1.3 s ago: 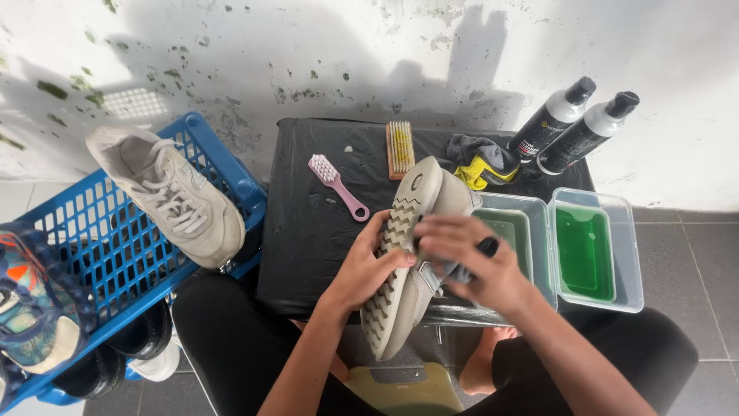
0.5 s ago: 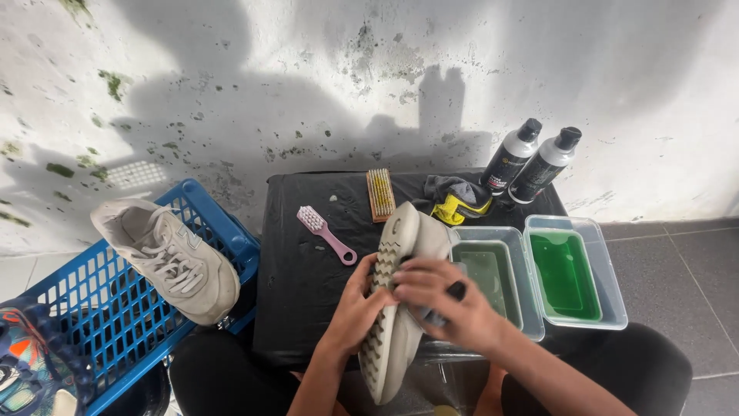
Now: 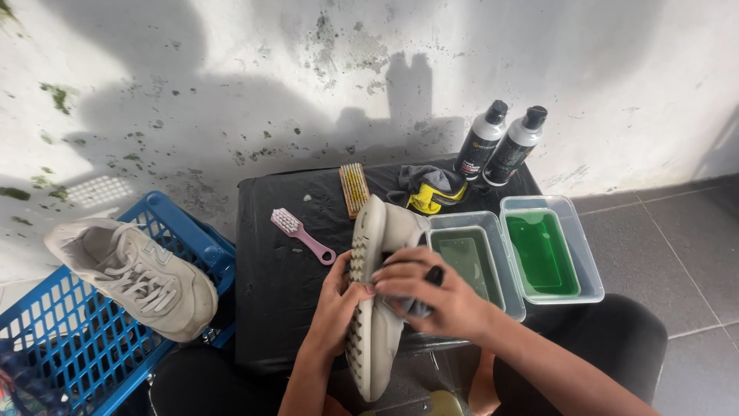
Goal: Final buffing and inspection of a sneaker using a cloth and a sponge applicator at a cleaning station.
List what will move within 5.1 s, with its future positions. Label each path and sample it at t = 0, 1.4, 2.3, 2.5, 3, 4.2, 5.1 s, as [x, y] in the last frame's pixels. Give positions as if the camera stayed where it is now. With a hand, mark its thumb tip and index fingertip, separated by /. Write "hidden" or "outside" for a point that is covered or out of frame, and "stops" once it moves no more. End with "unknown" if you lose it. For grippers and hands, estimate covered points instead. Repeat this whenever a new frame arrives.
beige New Balance sneaker: [379, 296] [388, 287] [389, 291] [394, 293] [393, 294] [385, 291] [359, 267]
grey and yellow microfiber cloth: [413, 294] [493, 218] [393, 288] [429, 241] [438, 243] [418, 262] [377, 309]
left hand: [372, 287]/[372, 255] [368, 289]/[371, 252] [383, 272]/[388, 252] [385, 286]/[387, 252] [387, 290]/[378, 250] [378, 292]/[372, 246] [344, 265]/[340, 243]
right hand: [385, 302]/[380, 290] [559, 187]/[559, 155] [382, 303]/[374, 286] [408, 250]/[408, 225] [414, 245]/[413, 229] [402, 269]/[397, 268] [365, 338]/[357, 317]

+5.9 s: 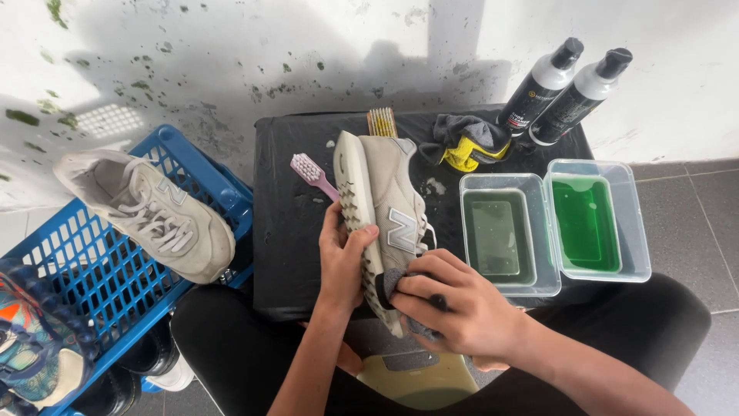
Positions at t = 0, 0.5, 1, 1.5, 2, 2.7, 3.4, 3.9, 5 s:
beige New Balance sneaker: [381, 225] [359, 210] [333, 208] [325, 201] [320, 205] [352, 202] [299, 202] [305, 205] [312, 204]
grey and yellow microfiber cloth: [410, 300] [417, 292] [507, 182] [419, 241] [429, 240] [425, 255] [426, 234] [438, 235] [444, 244]
left hand: [370, 225]/[359, 199] [351, 225]/[327, 202] [326, 235]/[330, 200] [375, 243]/[349, 194] [373, 247]/[313, 205] [414, 257]/[347, 205] [338, 241]/[291, 222] [326, 238]/[288, 199] [292, 234]/[283, 190]
right hand: [395, 316]/[393, 299] [402, 313]/[395, 282] [538, 222]/[542, 133] [401, 286]/[393, 251] [414, 233]/[413, 212] [400, 268]/[401, 241] [407, 236]/[409, 224] [418, 230]/[419, 219] [412, 281]/[419, 219]

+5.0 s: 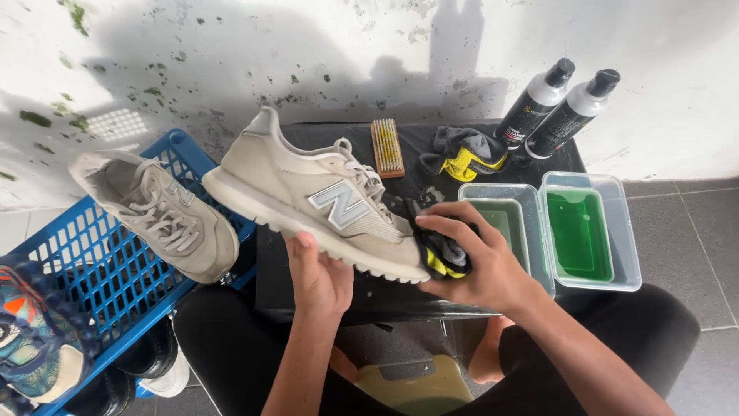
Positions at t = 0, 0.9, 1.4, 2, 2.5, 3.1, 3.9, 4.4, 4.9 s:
beige New Balance sneaker: [318, 206] [351, 193] [416, 226] [410, 233] [418, 251] [421, 257] [420, 258] [422, 256] [404, 218]
grey and yellow microfiber cloth: [442, 245] [461, 212] [453, 182] [429, 220] [445, 233] [492, 188] [439, 243] [448, 228] [423, 243]
left hand: [298, 232]/[290, 191] [317, 172]/[314, 172] [418, 212]/[402, 172] [408, 221]/[402, 182] [420, 237]/[418, 196] [411, 237]/[414, 203] [409, 239]/[413, 205] [420, 241]/[420, 199] [391, 211]/[381, 174]
right hand: [411, 280]/[419, 221] [493, 217]/[473, 173] [437, 195]/[457, 148] [416, 236]/[415, 205] [429, 257]/[426, 228] [470, 201]/[478, 167] [429, 275]/[418, 240] [428, 259]/[420, 229] [410, 299]/[389, 266]

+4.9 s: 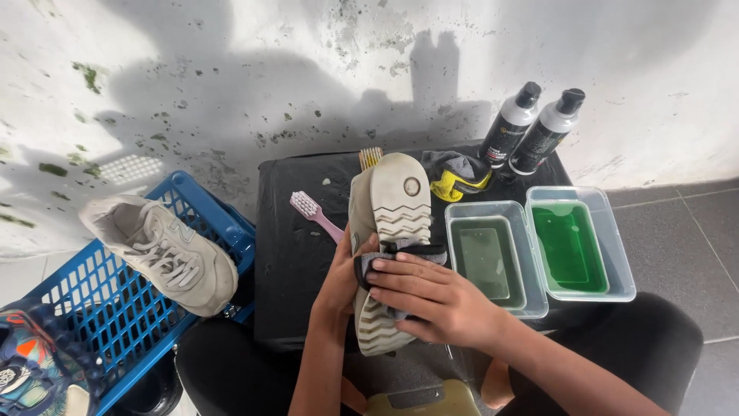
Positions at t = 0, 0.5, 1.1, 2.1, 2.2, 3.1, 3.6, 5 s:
beige New Balance sneaker: [389, 243] [372, 221] [360, 206] [367, 207] [380, 207] [374, 198] [365, 195] [296, 205]
grey and yellow microfiber cloth: [398, 268] [383, 277] [385, 273] [454, 218] [457, 207] [427, 235] [422, 227] [402, 264]
left hand: [374, 238]/[366, 202] [352, 212]/[346, 189] [335, 219]/[316, 194] [379, 244]/[377, 199] [405, 241]/[384, 198] [385, 213]/[332, 187] [384, 210]/[325, 190] [318, 194]/[291, 212]
right hand: [387, 325]/[367, 293] [376, 329]/[360, 300] [375, 307]/[368, 286] [447, 212]/[452, 200] [474, 194]/[461, 191] [410, 256]/[418, 218] [416, 251]/[390, 230] [389, 282]/[397, 261]

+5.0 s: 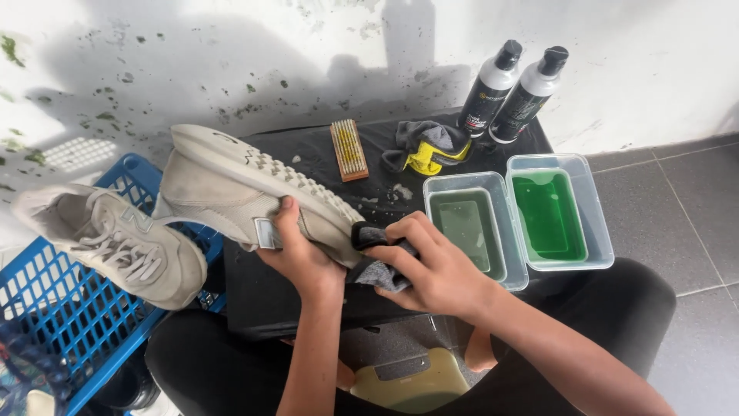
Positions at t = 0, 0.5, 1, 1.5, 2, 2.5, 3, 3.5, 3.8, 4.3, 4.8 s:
beige New Balance sneaker: [260, 196] [299, 198] [310, 207] [311, 206] [313, 182] [314, 194] [324, 197] [369, 194] [348, 190] [370, 204] [428, 229]
grey and yellow microfiber cloth: [381, 257] [423, 228] [428, 235] [431, 244] [460, 235] [458, 237] [475, 242] [492, 185] [445, 204] [445, 214] [494, 183]
left hand: [283, 185]/[257, 203] [322, 209]/[301, 202] [333, 202]/[309, 190] [327, 203]/[317, 190] [326, 170]/[324, 165] [314, 186]/[311, 166] [316, 198]/[318, 167] [361, 198]/[363, 168] [333, 176]/[351, 152] [357, 180]/[378, 154] [449, 225]/[438, 189]
right hand: [368, 278]/[375, 254] [397, 227]/[408, 214] [407, 239]/[406, 226] [407, 243]/[409, 237] [428, 228]/[432, 228] [422, 234]/[439, 229] [448, 247]/[460, 235] [501, 142]/[449, 149] [444, 189]/[429, 181] [434, 185]/[430, 195] [498, 139]/[479, 148]

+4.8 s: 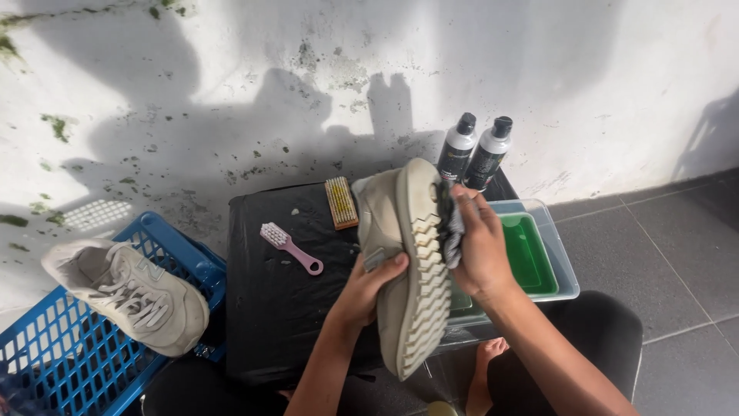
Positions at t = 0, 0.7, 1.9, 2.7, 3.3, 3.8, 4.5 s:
beige New Balance sneaker: [404, 263] [406, 273] [394, 258] [382, 266] [382, 267] [387, 265] [394, 272]
grey and yellow microfiber cloth: [453, 222] [461, 219] [488, 211] [416, 240] [419, 244] [432, 237] [448, 189]
left hand: [419, 258]/[412, 231] [416, 282]/[418, 244] [412, 280]/[381, 231] [405, 266]/[373, 231] [407, 267]/[374, 229] [415, 274]/[378, 229] [411, 282]/[384, 233]
right hand: [451, 188]/[438, 195] [477, 186]/[464, 201] [533, 181]/[516, 194] [406, 244]/[411, 235] [409, 249]/[410, 241] [424, 240]/[426, 231] [445, 177]/[445, 185]

